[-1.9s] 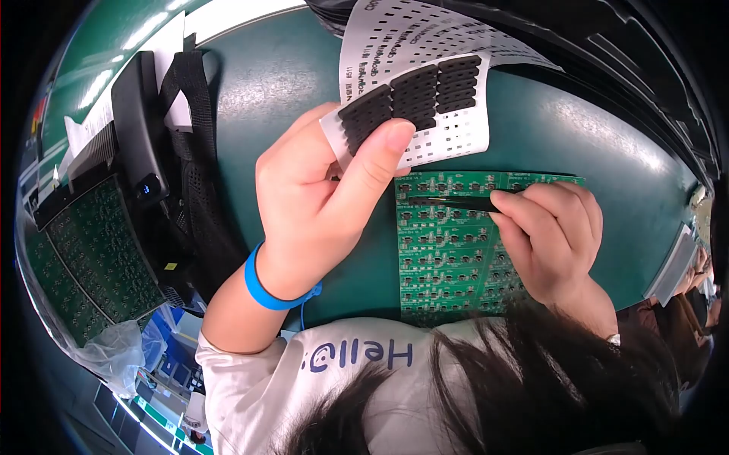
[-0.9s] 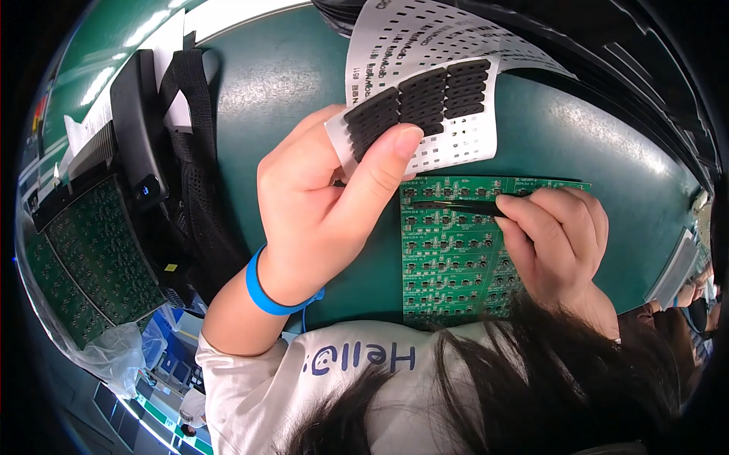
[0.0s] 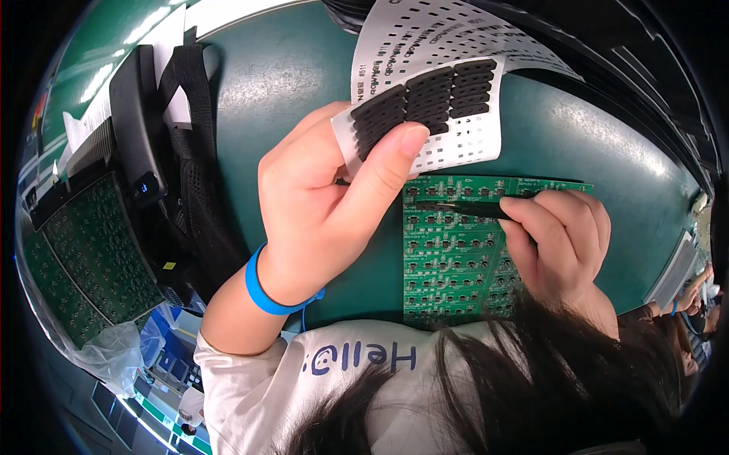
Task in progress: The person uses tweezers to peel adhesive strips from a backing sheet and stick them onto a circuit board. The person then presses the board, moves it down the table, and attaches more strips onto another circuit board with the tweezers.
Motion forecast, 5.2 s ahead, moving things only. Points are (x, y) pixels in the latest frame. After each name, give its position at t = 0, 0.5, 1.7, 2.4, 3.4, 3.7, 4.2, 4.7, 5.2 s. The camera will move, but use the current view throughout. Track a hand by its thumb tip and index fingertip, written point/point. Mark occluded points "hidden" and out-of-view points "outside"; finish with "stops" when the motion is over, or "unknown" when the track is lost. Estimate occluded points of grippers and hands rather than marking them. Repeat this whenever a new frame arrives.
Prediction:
black tweezers: (487, 209) (487, 208) (487, 208) (481, 207) (505, 204) (489, 215) (487, 208) (490, 206) (495, 206)

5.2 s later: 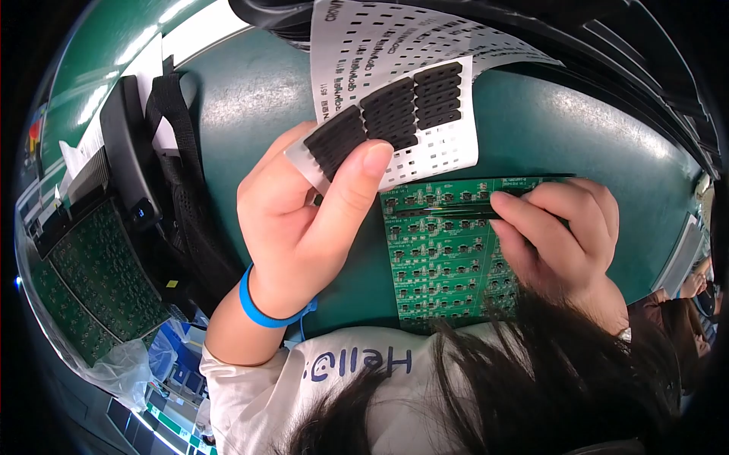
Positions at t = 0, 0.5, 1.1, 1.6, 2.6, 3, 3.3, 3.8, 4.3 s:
white backing sheet with black strips: (396, 88) (447, 142) (468, 136) (430, 105) (410, 93) (410, 94) (410, 94) (406, 93) (395, 93)
black tweezers: (481, 209) (529, 227) (517, 212) (574, 206) (562, 206) (561, 206) (562, 207) (562, 207) (568, 204)
black adhesive strip: hidden hidden (437, 216) (539, 208) (525, 206) stops
left hand: (366, 153)/(370, 152) (410, 216)/(417, 184) (399, 218)/(425, 197) (366, 179)/(378, 150) (364, 178)/(372, 158) (360, 178)/(372, 152) (359, 180)/(371, 151) (355, 183)/(366, 147) (345, 193)/(345, 133)
right hand: (507, 219)/(506, 197) (524, 236)/(553, 210) (519, 220)/(540, 203) (576, 211)/(593, 200) (571, 215)/(588, 202) (570, 216)/(586, 202) (571, 218)/(588, 202) (571, 219)/(588, 202) (575, 217)/(593, 198)

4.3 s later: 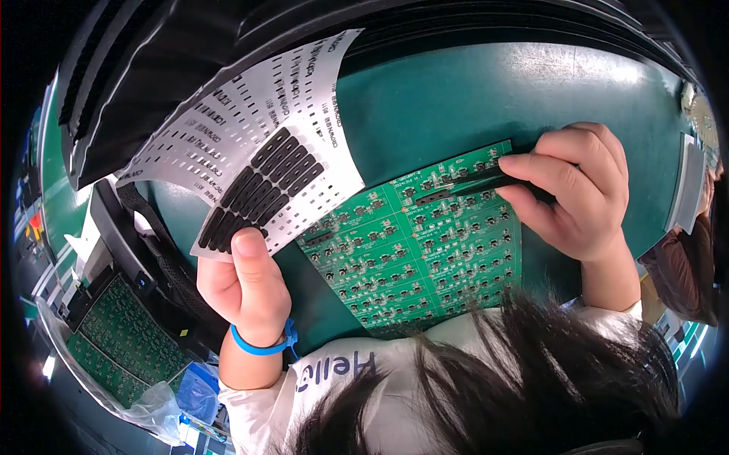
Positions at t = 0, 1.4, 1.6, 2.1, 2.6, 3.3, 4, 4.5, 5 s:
white backing sheet with black strips: (265, 143) (285, 164) (301, 163) (273, 139) (273, 140) (274, 143) (273, 143) (270, 141) hidden
black tweezers: (492, 179) (402, 167) (442, 199) (497, 209) stops
black adhesive strip: hidden (324, 202) (366, 209) (450, 225) (443, 226) stops
left hand: (244, 243)/(240, 192) (244, 249)/(263, 216) (265, 247)/(275, 221) (240, 237)/(242, 193) (239, 239)/(241, 193) (245, 242)/(244, 193) stops
right hand: (511, 189)/(518, 162) (434, 172)/(426, 141) (453, 225)/(450, 194) (516, 214)/(523, 195) (509, 212)/(516, 192) (509, 214)/(513, 190) (512, 210)/(514, 191) (514, 210)/(515, 190) (514, 213)/(520, 189)

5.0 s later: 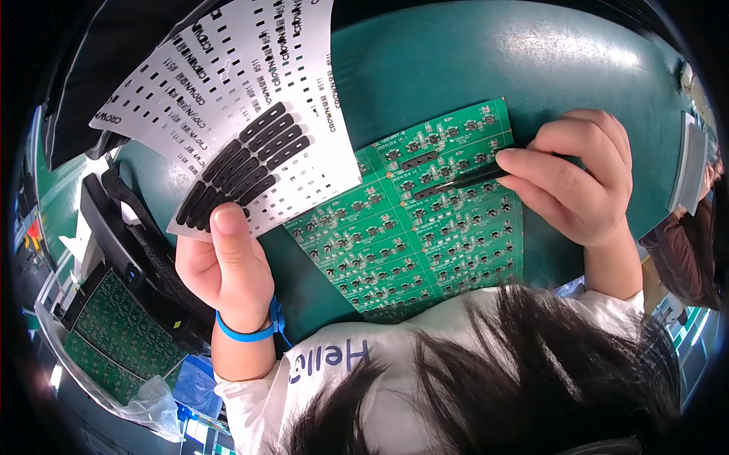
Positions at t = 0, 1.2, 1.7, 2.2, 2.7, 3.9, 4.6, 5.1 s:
white backing sheet with black strips: hidden (242, 114) (244, 114) (245, 129) (237, 140) (210, 161) stops
black tweezers: (487, 174) (489, 173) (482, 175) (361, 154) (348, 153) (371, 221) stops
black adhesive strip: hidden hidden hidden (281, 183) (284, 183) (332, 231) stops
right hand: (510, 181)/(515, 151) (513, 179)/(520, 152) (505, 183)/(509, 157) (403, 159)/(379, 120) (372, 165)/(357, 138) (395, 224)/(381, 209) stops

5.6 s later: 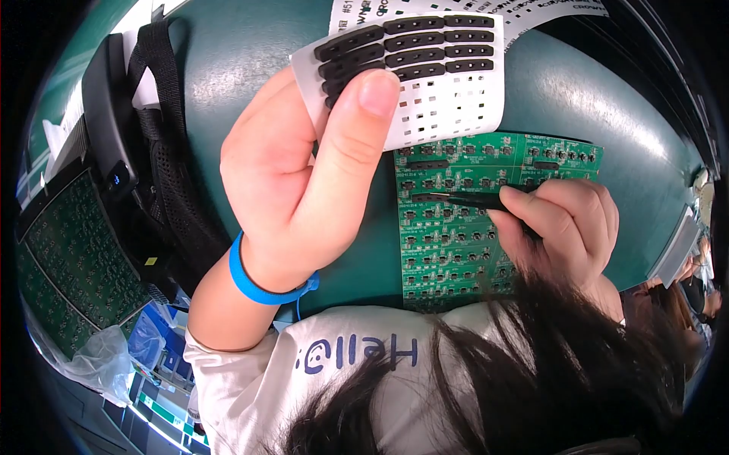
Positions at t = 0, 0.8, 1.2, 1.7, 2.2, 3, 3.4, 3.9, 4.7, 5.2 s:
white backing sheet with black strips: (426, 50) (429, 53) (448, 55) (444, 73) (438, 80) (441, 92) (444, 98) (434, 86) (443, 70) (467, 98)
black tweezers: (485, 200) (499, 203) (493, 128) (512, 192) (489, 227) (482, 225) (482, 224) (485, 225) (493, 125) (505, 155)
black adhesive strip: hidden hidden hidden (430, 190) (434, 222) (432, 222) (431, 221) (431, 214) stops
left hand: (387, 109)/(398, 65) (375, 106)/(403, 63) (327, 100)/(398, 96) (338, 94)/(395, 73) (270, 93)/(330, 75) (269, 109)/(336, 95) (280, 112)/(356, 92) (265, 91)/(317, 96) (327, 107)/(392, 82) (322, 102)/(386, 75)
right hand: (500, 211)/(514, 194) (508, 216)/(524, 193) (506, 146)/(523, 110) (519, 200)/(539, 185) (499, 235)/(510, 223) (496, 233)/(508, 219) (498, 233)/(508, 219) (501, 235)/(510, 217) (506, 142)/(527, 109) (516, 163)/(540, 149)

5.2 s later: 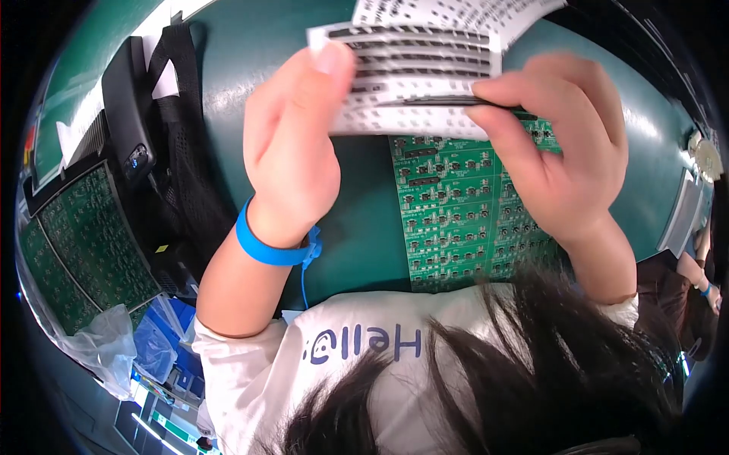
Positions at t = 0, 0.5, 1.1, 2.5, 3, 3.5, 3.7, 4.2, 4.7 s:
white backing sheet with black strips: (424, 55) (455, 66) (446, 82) (445, 96) stops
black tweezers: (469, 100) (485, 108) (497, 185) (470, 208) stops
black adhesive strip: hidden (403, 110) (433, 186) (425, 209) stops
left hand: (314, 65)/(362, 48) (362, 83)/(436, 63) (357, 62)/(410, 70) (366, 68)/(397, 64) (366, 63)/(401, 70) (368, 72)/(395, 70) (370, 69)/(397, 68) (298, 73)/(351, 81) (302, 72)/(351, 81)
right hand: (483, 110)/(494, 85) (491, 119)/(505, 93) (510, 191)/(523, 174) (485, 218)/(491, 200) stops

